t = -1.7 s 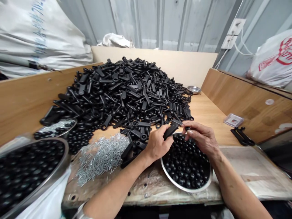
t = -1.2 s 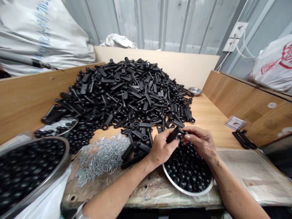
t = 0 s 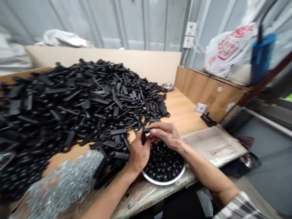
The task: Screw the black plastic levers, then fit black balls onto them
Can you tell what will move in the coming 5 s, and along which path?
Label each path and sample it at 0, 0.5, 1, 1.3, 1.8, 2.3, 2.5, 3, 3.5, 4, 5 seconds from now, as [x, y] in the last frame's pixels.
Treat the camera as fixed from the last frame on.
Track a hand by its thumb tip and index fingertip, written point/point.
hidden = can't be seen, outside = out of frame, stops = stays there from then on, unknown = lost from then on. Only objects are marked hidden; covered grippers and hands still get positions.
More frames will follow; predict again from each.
black plastic lever: [144, 135] [133, 135] [185, 114] [199, 123] [204, 122] [205, 123] stops
black plastic lever: hidden hidden hidden hidden hidden hidden hidden hidden [149, 128] [147, 125] [134, 133]
small black ball: [151, 132] [170, 117] [182, 107] [196, 118] [202, 118] hidden hidden hidden hidden hidden hidden
left hand: [150, 135]/[149, 132] [142, 134]/[146, 123] [142, 133]/[139, 118] [141, 129]/[140, 119] [162, 152]/[165, 141] unknown
right hand: [152, 132]/[148, 128] [145, 148]/[140, 137] [185, 120]/[183, 118] [201, 122]/[203, 122] [203, 121]/[206, 121] [205, 123]/[201, 124] [200, 135]/[195, 134] [167, 111]/[168, 112] [156, 124]/[158, 121] [155, 119]/[156, 118] [168, 141]/[165, 143]

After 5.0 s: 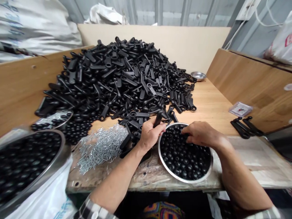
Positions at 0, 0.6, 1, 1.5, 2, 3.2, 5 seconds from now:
black plastic lever: [158, 120] [165, 124] [165, 124] [157, 120] [163, 122] [166, 122] [227, 127]
small black ball: hidden [177, 126] [176, 122] hidden hidden [173, 123] [225, 120]
left hand: [165, 124]/[164, 128] [172, 130]/[171, 132] [170, 128]/[172, 127] [167, 123]/[168, 119] [169, 127]/[172, 128] [165, 129]/[165, 115] [164, 121]/[160, 112]
right hand: [191, 137]/[186, 138] [179, 129]/[173, 130] [177, 121]/[175, 119] [170, 129]/[161, 123] [173, 126]/[168, 125] [174, 124]/[172, 120] [226, 125]/[231, 125]

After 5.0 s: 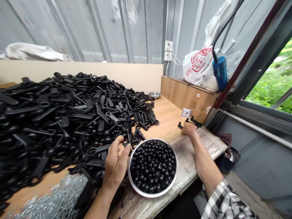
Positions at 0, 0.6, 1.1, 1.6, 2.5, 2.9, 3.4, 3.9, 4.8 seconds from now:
black plastic lever: hidden hidden hidden hidden [115, 145] [120, 152] [126, 151] [128, 153] [134, 149]
left hand: [128, 145]/[123, 137] [124, 153]/[121, 154] [118, 151]/[115, 150] [115, 150]/[112, 151] [117, 146]/[119, 145] [122, 143]/[128, 145] [133, 148]/[135, 147] [138, 152]/[139, 144] [137, 151]/[139, 146]
right hand: [181, 127]/[184, 125] [179, 124]/[179, 123] unknown

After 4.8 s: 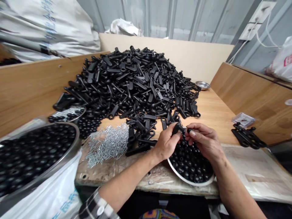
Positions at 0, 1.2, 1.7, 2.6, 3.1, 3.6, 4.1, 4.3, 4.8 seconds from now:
black plastic lever: [177, 129] [182, 130] [183, 131] [168, 118] [177, 127] [234, 127] hidden hidden hidden
small black ball: [189, 131] [188, 132] [189, 134] [172, 119] [206, 120] [232, 120] hidden hidden hidden
left hand: [181, 132]/[182, 129] [177, 134]/[180, 121] [179, 135]/[182, 122] [174, 121]/[174, 120] [186, 128]/[185, 122] [161, 126]/[157, 125] [162, 125]/[162, 123] [169, 131]/[168, 129] [164, 126]/[164, 123]
right hand: [189, 133]/[188, 128] [189, 130]/[186, 133] [190, 131]/[186, 133] [181, 136]/[179, 127] [187, 134]/[183, 131] [232, 129]/[234, 129] [212, 130]/[212, 128] [184, 146]/[182, 142] [183, 148]/[181, 149]

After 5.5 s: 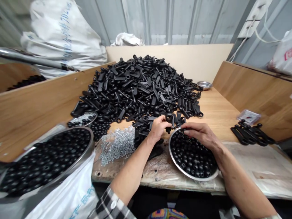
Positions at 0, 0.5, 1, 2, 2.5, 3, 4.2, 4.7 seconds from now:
black plastic lever: [167, 127] [161, 113] [168, 119] [168, 134] [171, 129] [174, 124] [181, 123] [184, 126]
small black ball: [183, 128] [192, 124] [190, 126] [186, 130] [186, 127] [186, 125] [188, 125] [189, 127]
left hand: [169, 124]/[170, 122] [165, 116]/[164, 112] [171, 122]/[167, 118] [176, 123]/[178, 125] unknown
right hand: [185, 132]/[180, 129] [195, 124]/[190, 120] [192, 128]/[189, 121] [188, 133]/[185, 129] unknown

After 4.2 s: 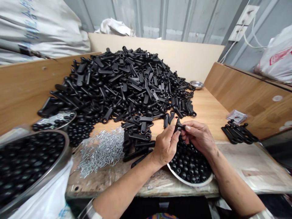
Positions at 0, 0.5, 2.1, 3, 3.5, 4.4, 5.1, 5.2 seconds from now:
black plastic lever: [177, 125] [182, 129] hidden [222, 136] stops
black plastic lever: hidden hidden hidden [168, 136] [164, 133] [157, 134] [169, 129] [170, 129]
left hand: [178, 134]/[178, 119] [179, 137]/[180, 121] [154, 144]/[155, 144] [160, 129]/[168, 127] [163, 137]/[169, 137] [165, 124]/[164, 125] [176, 134]/[176, 133] [176, 134]/[176, 133]

